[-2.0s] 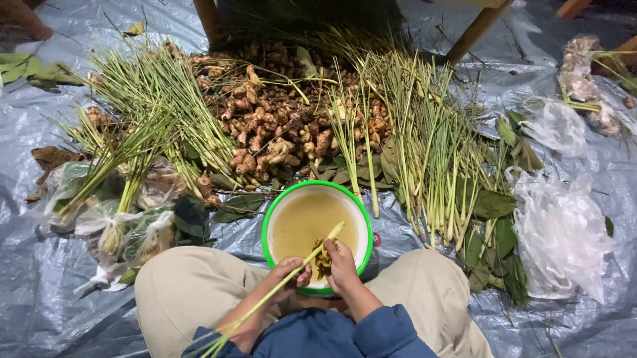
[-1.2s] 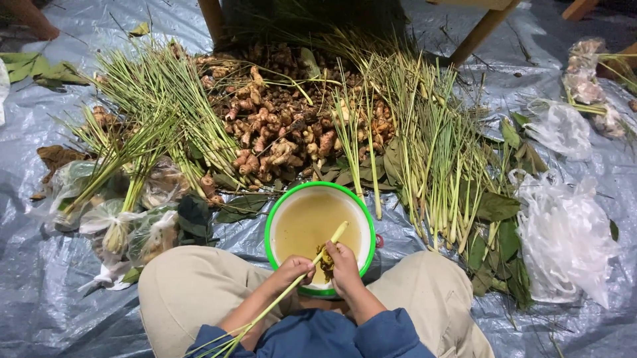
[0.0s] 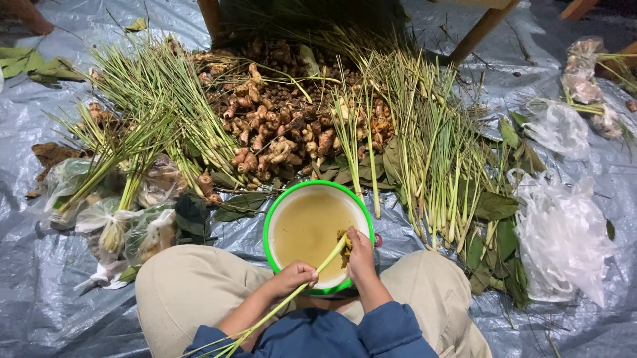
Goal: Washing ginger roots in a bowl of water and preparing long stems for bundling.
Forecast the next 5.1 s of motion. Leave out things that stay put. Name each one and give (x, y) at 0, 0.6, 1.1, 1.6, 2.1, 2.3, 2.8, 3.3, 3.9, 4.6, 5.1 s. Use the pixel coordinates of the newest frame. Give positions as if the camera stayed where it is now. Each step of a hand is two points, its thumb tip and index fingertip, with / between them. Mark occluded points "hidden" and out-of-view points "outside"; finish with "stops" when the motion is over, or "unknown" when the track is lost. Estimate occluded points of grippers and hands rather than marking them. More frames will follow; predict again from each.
yellow and black scrubbing cloth: (344, 248) (347, 243) (342, 248) (318, 265) (326, 259) (328, 258) (335, 254) (339, 251) (343, 248) stops
left hand: (317, 276)/(311, 287) (313, 267)/(307, 280) (312, 263)/(306, 277) (307, 257)/(306, 271) (310, 257)/(307, 271) (310, 258)/(308, 272) (312, 260)/(309, 274) (314, 262)/(309, 275) (315, 264)/(310, 277) (316, 266)/(309, 280) (317, 273)/(311, 285)
right hand: (352, 228)/(343, 230) (356, 225)/(348, 226) (354, 229)/(342, 229) (319, 248)/(312, 252) (333, 237)/(324, 245) (336, 236)/(328, 244) (343, 232)/(334, 240) (350, 229)/(340, 237) (355, 227)/(345, 233) stops

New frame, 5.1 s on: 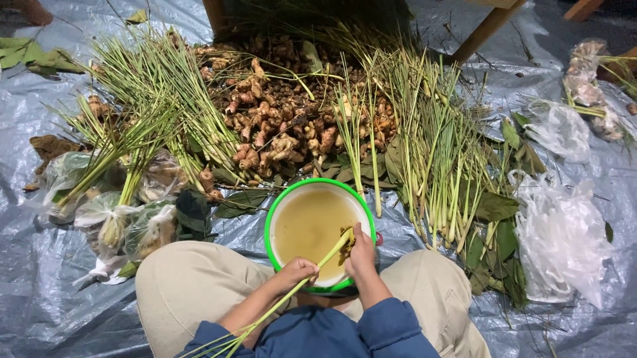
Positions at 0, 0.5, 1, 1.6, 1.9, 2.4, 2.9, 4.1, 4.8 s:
lemongrass stalk with forked leaves: (292, 292) (295, 288) (291, 287) (292, 288) (293, 288) (294, 290) (295, 293) (295, 296) (261, 209)
yellow and black scrubbing cloth: (345, 244) (334, 250) (320, 258) (323, 258) (327, 255) (334, 251) (339, 248) (346, 243) (337, 239)
left hand: (317, 270)/(312, 282) (316, 267)/(311, 277) (313, 259)/(308, 271) (314, 261)/(309, 273) (316, 261)/(310, 273) (317, 265)/(311, 277) (318, 270)/(312, 281) (320, 275)/(313, 285) (283, 225)/(288, 228)
right hand: (361, 225)/(348, 227) (346, 230)/(332, 227) (323, 244)/(317, 243) (327, 240)/(322, 245) (332, 237)/(326, 242) (340, 232)/(332, 235) (347, 228)/(338, 231) (354, 226)/(345, 222) (345, 219)/(340, 221)

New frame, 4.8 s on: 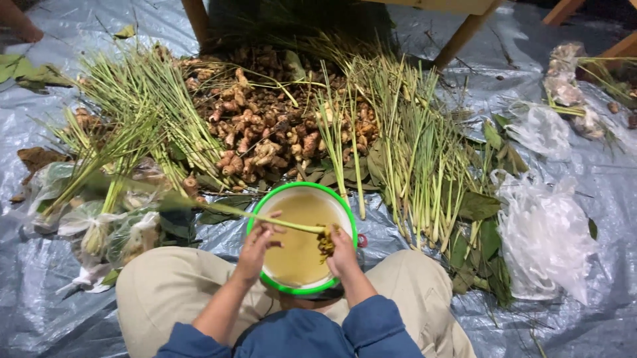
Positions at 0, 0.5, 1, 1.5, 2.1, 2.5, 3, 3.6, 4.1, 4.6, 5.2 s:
lemongrass stalk with forked leaves: (244, 214) (330, 142) (379, 141) (366, 149) (353, 158) (355, 159) stops
yellow and black scrubbing cloth: (325, 244) (335, 242) (364, 233) (389, 236) (371, 240) (368, 241) (337, 280) (385, 292) (392, 282) (381, 269) (356, 245)
slender lemongrass stalk: hidden hidden hidden hidden hidden hidden hidden (404, 175) (405, 167) (404, 173) (338, 199)
left hand: (269, 230)/(274, 233) (342, 199)/(330, 193) (372, 189)/(368, 171) (364, 190)/(359, 175) (351, 195)/(347, 184) (351, 196)/(347, 181) (380, 191)/(386, 181) (408, 261)/(418, 252) (420, 237)/(422, 231) (385, 214)/(390, 200) (317, 253)/(321, 238)
right hand: (332, 223)/(328, 225) (351, 222)/(340, 231) (365, 227)/(361, 236) (402, 220)/(389, 230) (382, 224)/(371, 232) (376, 223)/(366, 232) (330, 276)/(334, 288) (386, 296)/(372, 305) (393, 281)/(394, 292) (380, 266)/(380, 280) (378, 231)/(357, 230)

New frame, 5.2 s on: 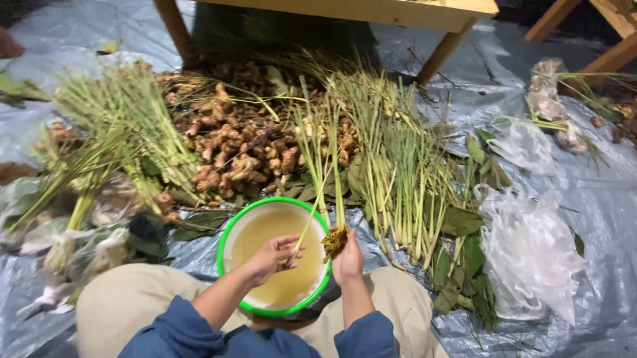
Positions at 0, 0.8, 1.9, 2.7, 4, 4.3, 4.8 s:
yellow and black scrubbing cloth: (334, 243) (304, 244) (287, 245) (291, 253) (309, 243) (310, 241) (316, 238)
slender lemongrass stalk: (320, 197) (307, 191) (309, 200) (309, 201) (318, 217) (319, 218) (320, 226)
left hand: (296, 252)/(301, 236) (283, 272)/(288, 253) (285, 257)/(288, 258) (288, 261)/(291, 266) (292, 267)/(298, 272) (292, 267)/(298, 272) (295, 272)/(298, 279)
right hand: (356, 228)/(335, 228) (304, 236)/(302, 229) (292, 243)/(289, 243) (292, 245)/(289, 249) (310, 233)/(306, 235) (312, 231)/(307, 232) (319, 226)/(314, 230)

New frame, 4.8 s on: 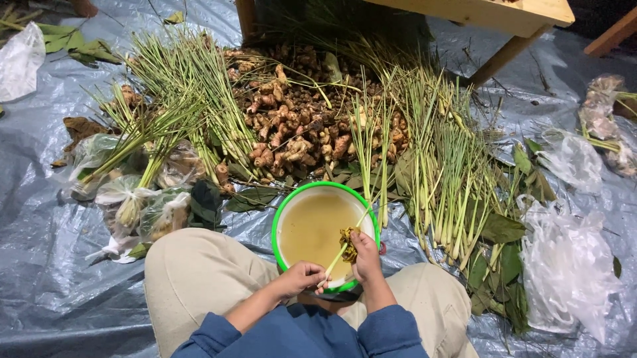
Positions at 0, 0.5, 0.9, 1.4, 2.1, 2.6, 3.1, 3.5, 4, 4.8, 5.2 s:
yellow and black scrubbing cloth: (349, 245) (359, 241) (360, 240) (355, 239) (323, 255) (323, 255) (330, 253) (334, 251) (351, 243) (324, 257) (328, 255)
slender lemongrass stalk: (352, 233) (357, 240) (357, 240) (355, 234) (339, 215) (339, 214) (342, 222) (345, 224) (352, 234) (325, 250) (326, 252)
left hand: (325, 276)/(327, 283) (327, 282)/(328, 289) (327, 286)/(330, 291) (324, 274)/(324, 284) (315, 258)/(320, 268) (319, 263)/(319, 276) (323, 266)/(319, 279) (324, 270)/(322, 281) (327, 280)/(325, 292) (317, 261)/(320, 269) (320, 259)/(318, 268)
right hand: (354, 233)/(347, 236) (366, 229)/(360, 229) (366, 229)/(360, 229) (367, 227)/(358, 227) (325, 249)/(321, 253) (324, 249)/(320, 254) (333, 244)/(325, 243) (338, 241)/(332, 243) (354, 233)/(348, 235) (325, 247)/(320, 250) (330, 243)/(327, 246)

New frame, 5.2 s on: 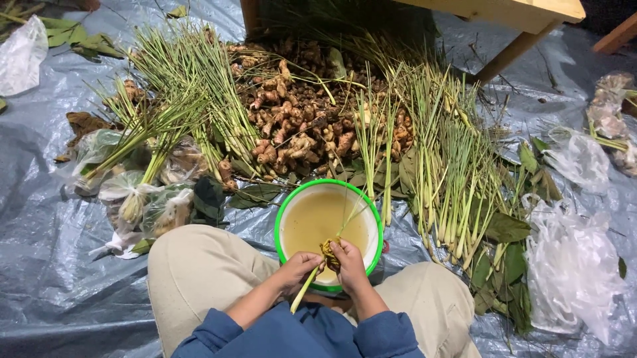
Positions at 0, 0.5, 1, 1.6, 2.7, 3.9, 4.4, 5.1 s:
yellow and black scrubbing cloth: (330, 254) (340, 249) (345, 246) (352, 244) (380, 236) (404, 232) (417, 232) (437, 233)
slender lemongrass stalk: (328, 251) (331, 252) (333, 253) (337, 253) (349, 257) (362, 258) (366, 260) (372, 263)
left hand: (322, 257)/(320, 267) (321, 265)/(319, 273) (322, 266)/(319, 276) (322, 271)/(319, 280) (324, 277)/(319, 288) (325, 285)/(319, 296) stops
right hand: (332, 242)/(329, 245) (344, 237)/(339, 238) (350, 236)/(345, 237) (358, 233)/(352, 234) (389, 225)/(381, 224) (412, 224)/(408, 223) (425, 225)/(421, 223) (449, 227)/(444, 223)

